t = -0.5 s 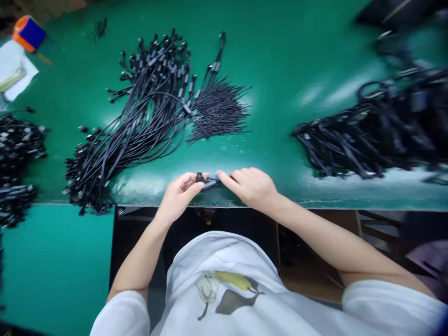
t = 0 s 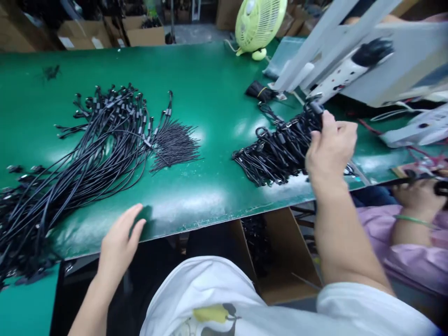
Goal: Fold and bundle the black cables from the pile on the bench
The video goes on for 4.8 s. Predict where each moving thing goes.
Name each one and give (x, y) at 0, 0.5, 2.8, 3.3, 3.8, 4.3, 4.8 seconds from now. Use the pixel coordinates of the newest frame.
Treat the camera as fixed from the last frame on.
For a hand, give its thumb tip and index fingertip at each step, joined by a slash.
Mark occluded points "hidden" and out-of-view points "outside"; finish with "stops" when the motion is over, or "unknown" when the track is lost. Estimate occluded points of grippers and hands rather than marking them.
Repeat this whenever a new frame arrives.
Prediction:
black cable: hidden hidden (68, 48) (30, 22) hidden (17, 160) (170, 211)
left hand: (142, 223)/(142, 206) (65, 223)/(68, 214) outside outside outside outside (128, 266)/(148, 263)
right hand: (301, 131)/(313, 120) (188, 167)/(188, 163) unknown

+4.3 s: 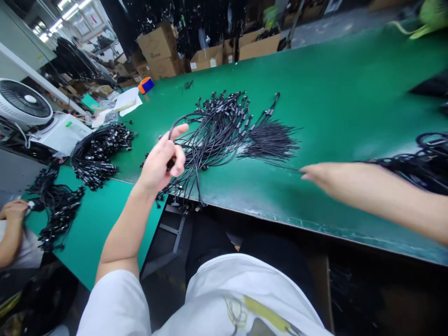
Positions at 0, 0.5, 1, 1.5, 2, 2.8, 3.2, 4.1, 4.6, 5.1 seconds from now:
black cable: (203, 118) (277, 177) (260, 175) (229, 153) (240, 165) (252, 175) (261, 184) (263, 196) (274, 193) (253, 185)
left hand: (176, 137)/(190, 130) (240, 194)/(247, 204) (241, 187)/(250, 197) (198, 158)/(211, 154) (232, 170)/(239, 175) (243, 183)/(245, 201) (261, 197)/(261, 203) (265, 190)/(271, 206) (270, 210)/(266, 217) (257, 190)/(258, 196)
right hand: (306, 177)/(305, 180) (314, 161)/(318, 155) (307, 166)/(296, 163) (309, 172)/(296, 164) (285, 207)/(285, 213) (272, 173)/(266, 189) (278, 176)/(263, 180) (264, 166)/(266, 163) (273, 170)/(264, 179) (296, 181)/(302, 185)

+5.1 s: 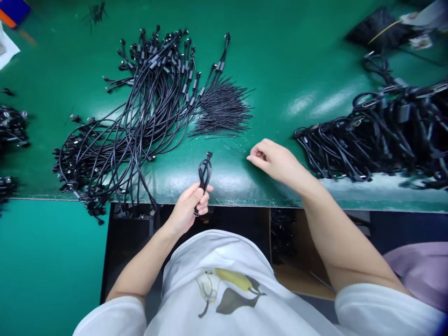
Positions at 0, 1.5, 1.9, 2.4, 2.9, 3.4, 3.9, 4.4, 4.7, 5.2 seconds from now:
black cable: (204, 179) (192, 185) (201, 197) (198, 205) (188, 191) (192, 189) (190, 185) (199, 195) (203, 221) (217, 255)
black twist tie: hidden (197, 189) (203, 194) (200, 201) hidden hidden hidden (198, 189) (200, 214) (208, 250)
left hand: (208, 188)/(211, 189) (191, 193)/(203, 187) (199, 225)/(213, 230) (199, 228)/(204, 235) (194, 200)/(197, 195) (189, 174)/(191, 182) (170, 160)/(183, 166) (179, 181)/(179, 165) (183, 218)/(185, 204) (192, 246)/(192, 245)
right hand: (247, 159)/(252, 162) (197, 202)/(205, 207) (199, 198)/(213, 206) (199, 206)/(213, 212) (197, 198)/(202, 198) (197, 198)/(196, 190) (196, 209)/(195, 193) (221, 230)/(218, 206) (241, 267)/(235, 231) (238, 264)/(242, 257)

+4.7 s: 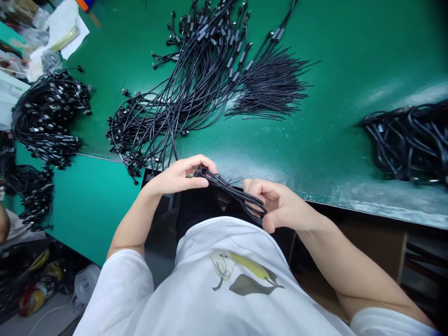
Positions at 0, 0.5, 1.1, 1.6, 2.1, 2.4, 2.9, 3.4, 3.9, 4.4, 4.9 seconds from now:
black cable: (231, 189) (238, 226) (245, 231) (247, 228) (240, 205) (242, 207) (247, 204) (251, 205) (275, 189) hidden hidden
black twist tie: (227, 186) (229, 221) (233, 228) (241, 227) hidden hidden hidden hidden hidden hidden hidden
left hand: (211, 183)/(214, 174) (214, 214)/(214, 214) (213, 233)/(206, 233) (231, 239)/(226, 231) (242, 206)/(243, 211) (247, 210)/(237, 220) (246, 207)/(245, 217) (246, 207)/(240, 217) (265, 183)/(264, 186) (178, 148)/(175, 136) (119, 143)/(113, 138)
right hand: (266, 231)/(263, 206) (260, 235)/(265, 234) (278, 237)/(269, 242) (266, 229)/(270, 231) (259, 209)/(253, 207) (253, 204)/(250, 207) (255, 209)/(257, 194) (255, 205)/(246, 200) (309, 201)/(294, 187) unknown

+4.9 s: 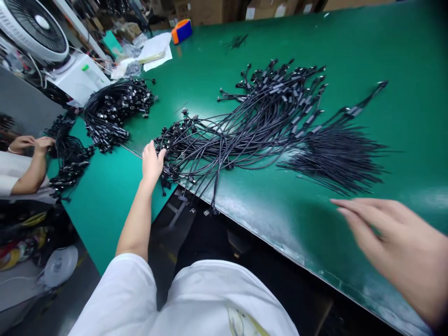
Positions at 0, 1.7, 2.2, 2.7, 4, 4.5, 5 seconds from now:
black cable: hidden (155, 63) hidden (289, 245) (293, 223) (281, 266) (273, 240)
left hand: (166, 152)/(160, 144) (130, 178)/(140, 174) (183, 221)/(195, 191) (212, 222)/(209, 243) (217, 241)/(228, 238) (273, 271)/(266, 277) (263, 251)/(265, 259)
right hand: (324, 208)/(305, 195) outside/(232, 35) unknown

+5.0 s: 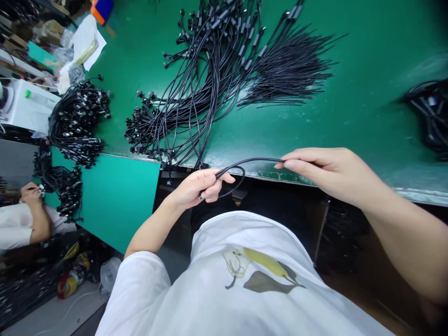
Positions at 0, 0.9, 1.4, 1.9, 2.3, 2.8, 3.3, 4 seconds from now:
black cable: (237, 168) (211, 147) (245, 162) (254, 147) (272, 157) (264, 186) (269, 191) (278, 160)
left hand: (220, 176)/(233, 184) (191, 156)/(202, 142) (242, 175)/(247, 181) (239, 165)/(240, 175) (267, 180)/(264, 181) (259, 180)/(268, 196) (271, 190)/(267, 204) (268, 176)/(268, 177)
right hand: (284, 164)/(276, 169) (309, 177)/(302, 174) (258, 157)/(256, 162) (303, 139)/(276, 154) (289, 128)/(277, 149) (276, 125)/(252, 138) (275, 136)/(262, 154) (295, 115)/(282, 138)

